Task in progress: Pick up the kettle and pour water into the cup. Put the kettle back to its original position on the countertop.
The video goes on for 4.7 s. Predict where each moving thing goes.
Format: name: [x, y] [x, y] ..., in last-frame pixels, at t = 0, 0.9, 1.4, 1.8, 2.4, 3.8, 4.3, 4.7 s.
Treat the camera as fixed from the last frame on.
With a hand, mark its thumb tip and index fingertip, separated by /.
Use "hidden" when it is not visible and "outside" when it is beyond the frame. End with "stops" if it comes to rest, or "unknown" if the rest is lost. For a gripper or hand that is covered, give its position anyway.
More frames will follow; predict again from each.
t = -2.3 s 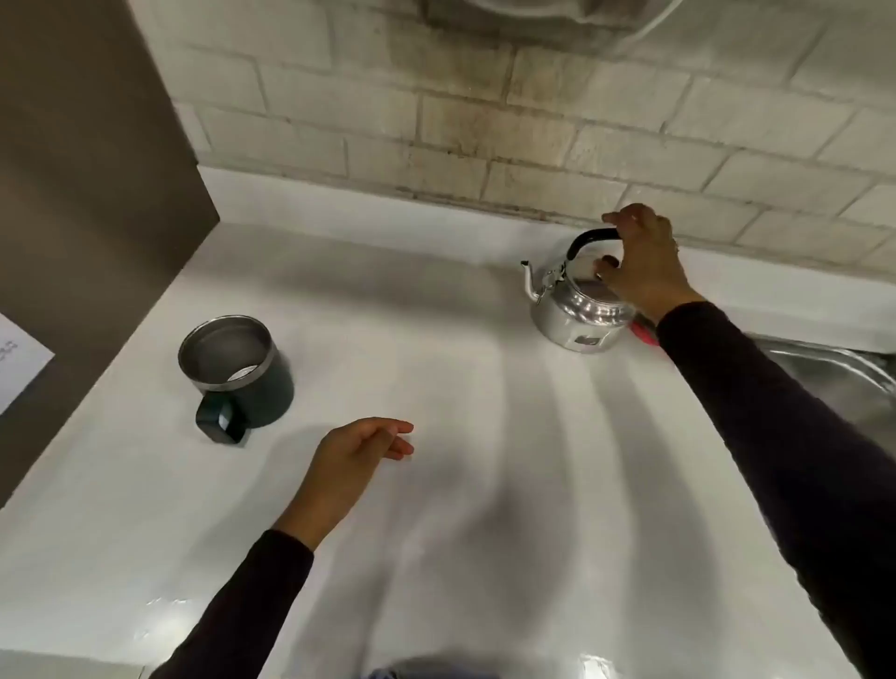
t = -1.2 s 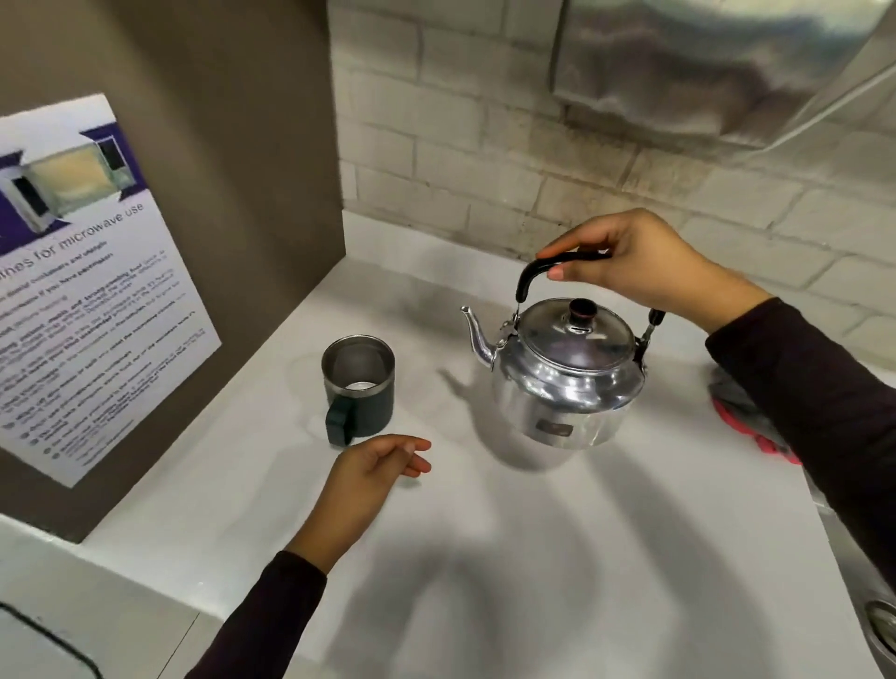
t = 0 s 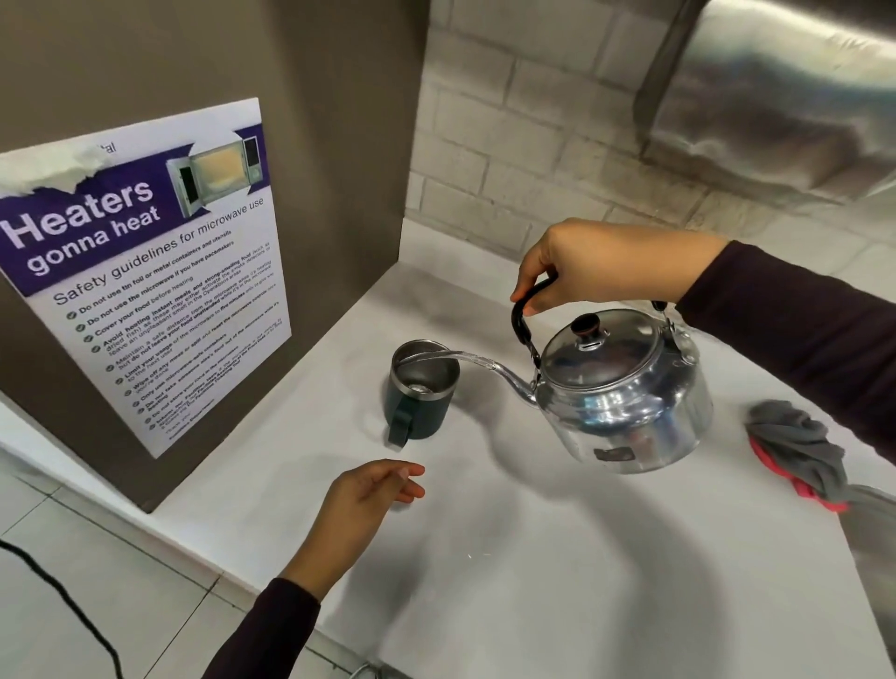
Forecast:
silver kettle with black handle: [620, 392] [655, 394] [658, 391] [649, 387] [612, 406] [732, 428] [720, 413] [720, 413]
left hand: [401, 466]/[425, 470] [408, 458]/[433, 464] [411, 457]/[434, 462] [411, 453]/[434, 460] [413, 455]/[437, 463] [601, 464]/[626, 475] [604, 471]/[632, 480] [607, 476]/[631, 485]
right hand: [520, 310]/[510, 303] [530, 316]/[524, 306] [532, 314]/[526, 304] [528, 312]/[522, 302] [544, 315]/[556, 304] [775, 357]/[780, 381] [747, 331]/[759, 357] [770, 370]/[778, 344]

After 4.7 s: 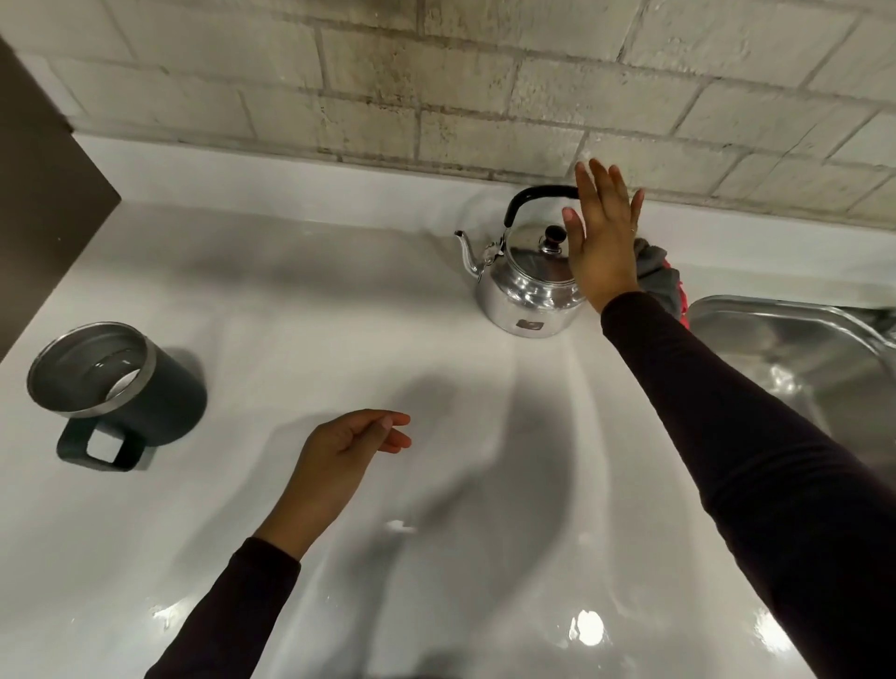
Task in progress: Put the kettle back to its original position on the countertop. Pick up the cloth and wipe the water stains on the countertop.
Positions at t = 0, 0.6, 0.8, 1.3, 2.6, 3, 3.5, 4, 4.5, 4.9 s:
dark green metal mug: [118, 391] [118, 391] [118, 391] [118, 391] [118, 391] [118, 391] [109, 388] [91, 393] outside outside
grey cloth: [657, 276] [657, 276] [657, 276] [657, 276] [621, 363] [284, 449] [301, 437] [314, 353] [165, 340] [89, 524]
left hand: [385, 416]/[411, 419] [375, 423]/[403, 423] [386, 412]/[414, 417] [433, 420]/[462, 429] [429, 428]/[457, 432] [172, 469]/[204, 471] [91, 436]/[108, 443] [87, 429]/[44, 481] outside outside
right hand: [575, 210]/[582, 171] [568, 218]/[555, 220] [573, 214]/[570, 204] [582, 323]/[571, 313] [637, 301]/[639, 311] [351, 393]/[350, 382] [233, 452]/[279, 392] [284, 350]/[295, 316] [91, 388]/[87, 341] [53, 585]/[21, 548]

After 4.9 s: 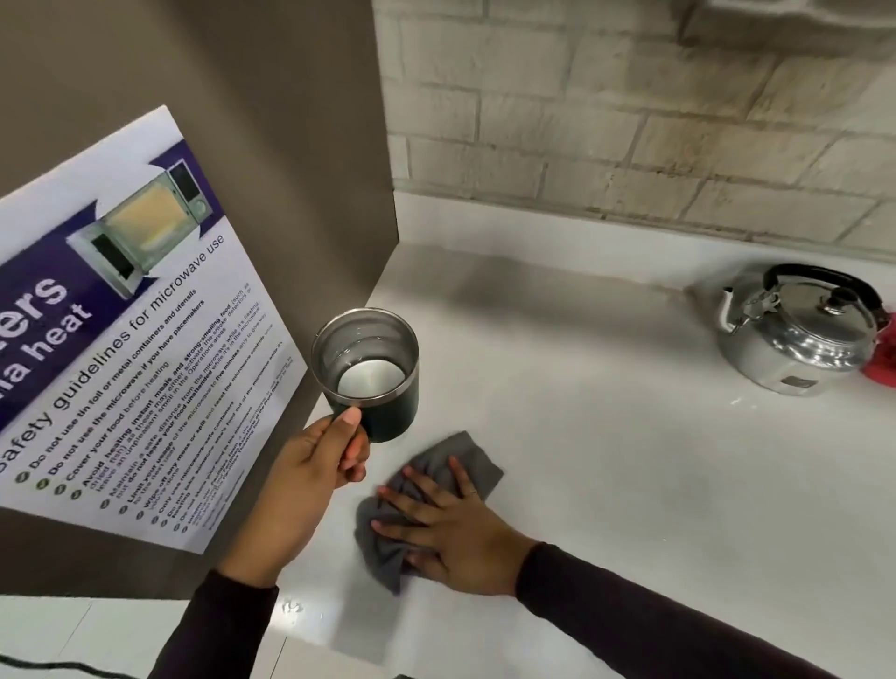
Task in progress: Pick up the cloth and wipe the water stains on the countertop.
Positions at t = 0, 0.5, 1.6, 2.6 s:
dark green metal mug: [367, 372] [389, 382] [452, 402] [523, 419]
grey cloth: [424, 504] [484, 384] [559, 482] [894, 524]
left hand: [356, 410]/[341, 459] [374, 415]/[366, 470] [446, 423]/[442, 464] [781, 499]/[788, 542]
right hand: [407, 551]/[379, 514] [435, 403]/[431, 366] [585, 482]/[566, 456] outside

